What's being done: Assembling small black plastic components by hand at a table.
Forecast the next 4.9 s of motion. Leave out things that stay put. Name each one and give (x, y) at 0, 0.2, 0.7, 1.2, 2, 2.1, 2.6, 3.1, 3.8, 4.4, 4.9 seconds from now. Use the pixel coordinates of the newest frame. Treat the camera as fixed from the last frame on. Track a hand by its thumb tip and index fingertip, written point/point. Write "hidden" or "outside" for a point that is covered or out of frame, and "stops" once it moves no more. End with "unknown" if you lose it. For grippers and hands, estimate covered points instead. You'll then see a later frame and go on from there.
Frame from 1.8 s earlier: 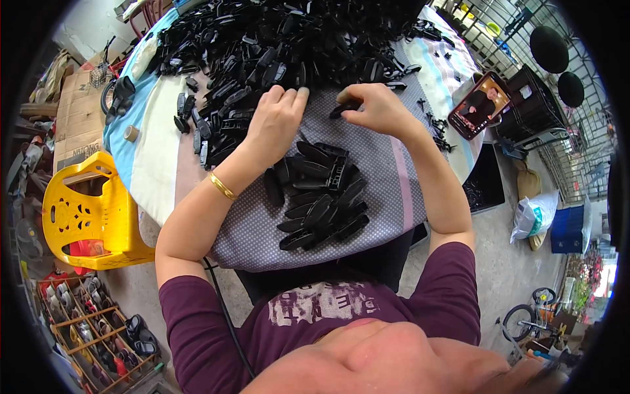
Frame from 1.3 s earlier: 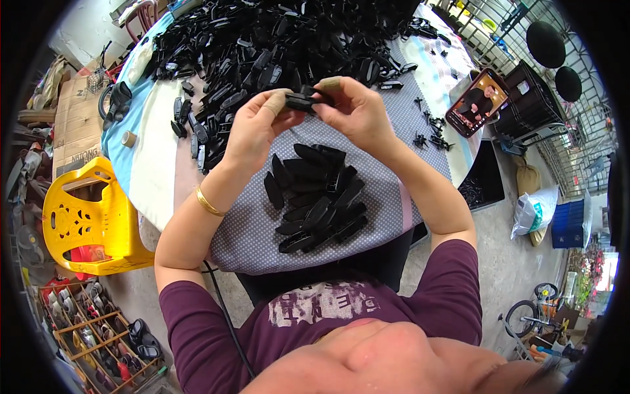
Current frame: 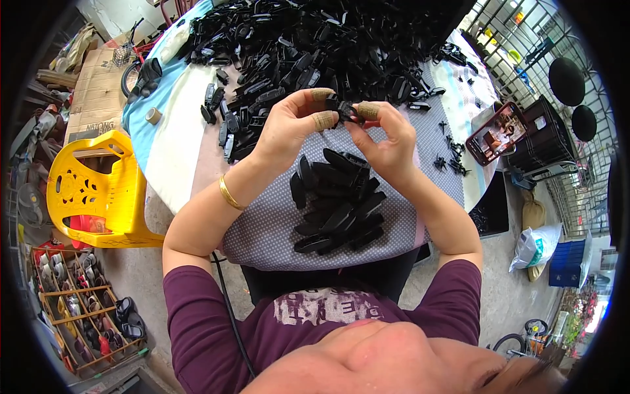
black plastic clip piece: (341, 107) (343, 108) (344, 109) (345, 126) (354, 171) (354, 171) hidden hidden hidden hidden hidden
black plastic clip piece: hidden hidden hidden hidden hidden hidden (337, 109) (337, 112) (342, 126) (347, 152) hidden
left hand: (331, 119)/(331, 95) (334, 120)/(335, 98) (337, 121)/(339, 100) (338, 128)/(348, 110) (308, 129)/(320, 114) (308, 127)/(317, 115) (327, 109)/(336, 95) (325, 111)/(333, 97) (334, 122)/(343, 103) (355, 167)/(365, 128) (333, 117)/(335, 110)
right hand: (349, 124)/(354, 108) (350, 123)/(354, 109) (348, 127)/(353, 113) (337, 141)/(341, 124) (376, 119)/(390, 115) (364, 119)/(375, 115) (344, 121)/(347, 97) (342, 125)/(346, 103) (333, 142)/(336, 130) (405, 94)/(399, 87) (389, 94)/(388, 89)

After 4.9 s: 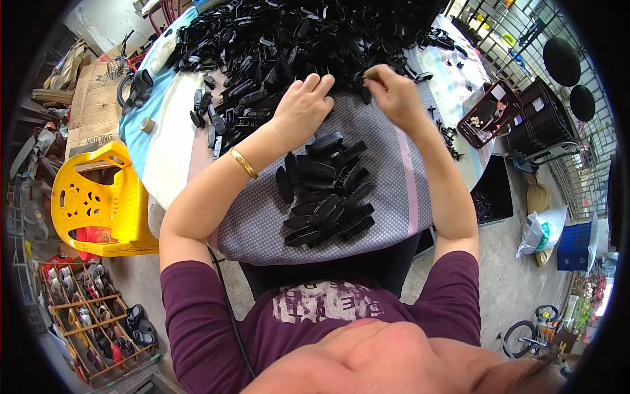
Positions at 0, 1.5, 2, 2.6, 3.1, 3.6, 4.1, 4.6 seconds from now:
black plastic clip piece: hidden (326, 112) (344, 168) hidden hidden hidden hidden hidden
black plastic clip piece: hidden hidden hidden (378, 76) (319, 112) (330, 94) (330, 100) (329, 111)
left hand: (317, 111)/(319, 104) (316, 109)/(325, 91) (346, 178)/(365, 151) (364, 105)/(371, 96) (313, 92)/(327, 96) (324, 107)/(331, 91) (325, 109)/(327, 89) (321, 110)/(328, 96)
right hand: (371, 83)/(370, 78) (320, 131)/(328, 122) (395, 82)/(384, 69) (383, 71)/(380, 65) (331, 115)/(324, 95) (338, 108)/(336, 88) (334, 114)/(334, 94) (324, 129)/(326, 115)

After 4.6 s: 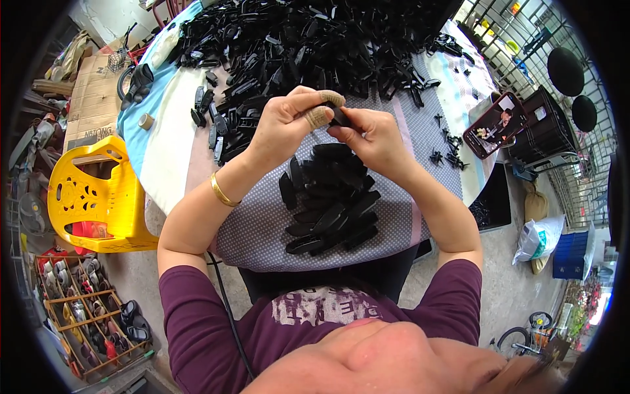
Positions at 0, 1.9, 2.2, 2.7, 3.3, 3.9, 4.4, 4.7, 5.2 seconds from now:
black plastic clip piece: hidden (333, 105) (333, 104) (330, 126) hidden hidden hidden hidden hidden
black plastic clip piece: hidden hidden hidden hidden (334, 99) (336, 103) (333, 113) (330, 121) (327, 135)
left hand: (329, 115)/(336, 100) (328, 114)/(328, 90) (324, 104)/(328, 86) (339, 138)/(349, 111) (331, 111)/(342, 95) (336, 112)/(340, 96) (328, 113)/(337, 99) (336, 138)/(345, 104) (329, 105)/(314, 90)
right hand: (330, 133)/(332, 119) (344, 106)/(337, 103) (334, 117)/(338, 104) (364, 110)/(365, 93) (371, 89)/(358, 83) (347, 105)/(346, 99) (329, 128)/(333, 119) (362, 96)/(353, 84) (382, 89)/(380, 73)

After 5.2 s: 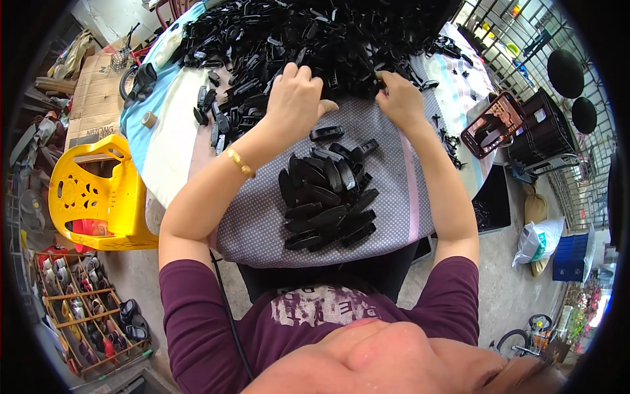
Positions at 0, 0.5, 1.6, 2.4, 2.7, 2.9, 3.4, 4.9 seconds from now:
black plastic clip piece: hidden hidden (300, 83) (325, 96) (328, 100) (329, 106) (327, 116) hidden
left hand: (329, 105)/(315, 90) (309, 102)/(314, 94) (303, 88)/(302, 66) (317, 103)/(321, 81) (318, 105)/(321, 82) (323, 105)/(327, 84) (319, 112)/(328, 97) (325, 105)/(324, 87)
right hand: (381, 90)/(379, 75) (376, 99)/(378, 89) (318, 126)/(323, 105) (333, 109)/(336, 90) (333, 114)/(336, 100) (324, 119)/(333, 100) (319, 129)/(323, 121) (325, 100)/(324, 76)

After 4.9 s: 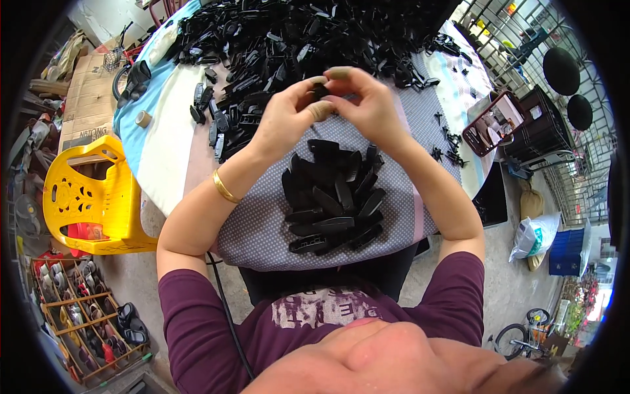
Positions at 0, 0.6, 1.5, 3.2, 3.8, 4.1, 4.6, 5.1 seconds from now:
left hand: (330, 102)/(327, 83) (313, 94)/(314, 72) (319, 99)/(324, 80) (333, 104)/(337, 86) (324, 101)/(327, 81) (321, 98)/(323, 78) (319, 93)/(324, 77) (322, 103)/(331, 87)
right hand: (330, 97)/(328, 72) (332, 75)/(339, 72) (337, 104)/(331, 82) (361, 81)/(364, 67) (340, 89)/(335, 89) (342, 88)/(337, 86) (331, 97)/(337, 92) (335, 107)/(336, 103)

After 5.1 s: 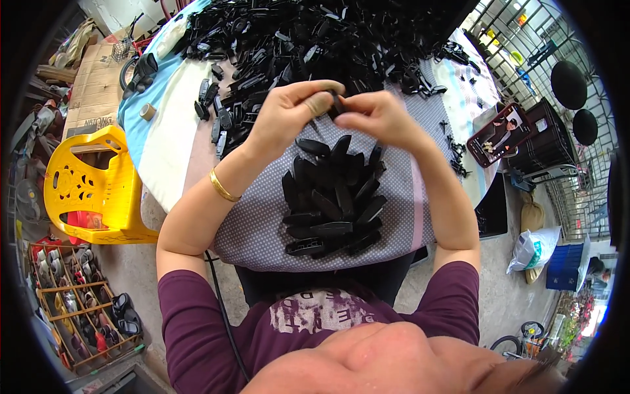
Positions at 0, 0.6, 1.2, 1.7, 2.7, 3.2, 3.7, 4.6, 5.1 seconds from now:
black plastic clip piece: hidden hidden hidden hidden hidden (361, 90) (339, 89) (341, 95) (334, 116)
small black plastic insert: hidden hidden hidden hidden hidden (399, 79) (347, 93) hidden hidden
left hand: (329, 106)/(339, 91) (335, 114)/(329, 100) (333, 100)/(340, 80) (329, 97)/(333, 77) (362, 164)/(379, 143) (355, 98)/(360, 84) (337, 102)/(336, 75) (328, 88)/(338, 68) (351, 131)/(365, 102)
right hand: (342, 110)/(343, 107) (404, 77)/(409, 74) (370, 87)/(371, 62) (344, 106)/(345, 84) (393, 109)/(407, 97) (392, 90)/(387, 74) (351, 88)/(345, 86) (333, 115)/(341, 113) (389, 96)/(382, 75)

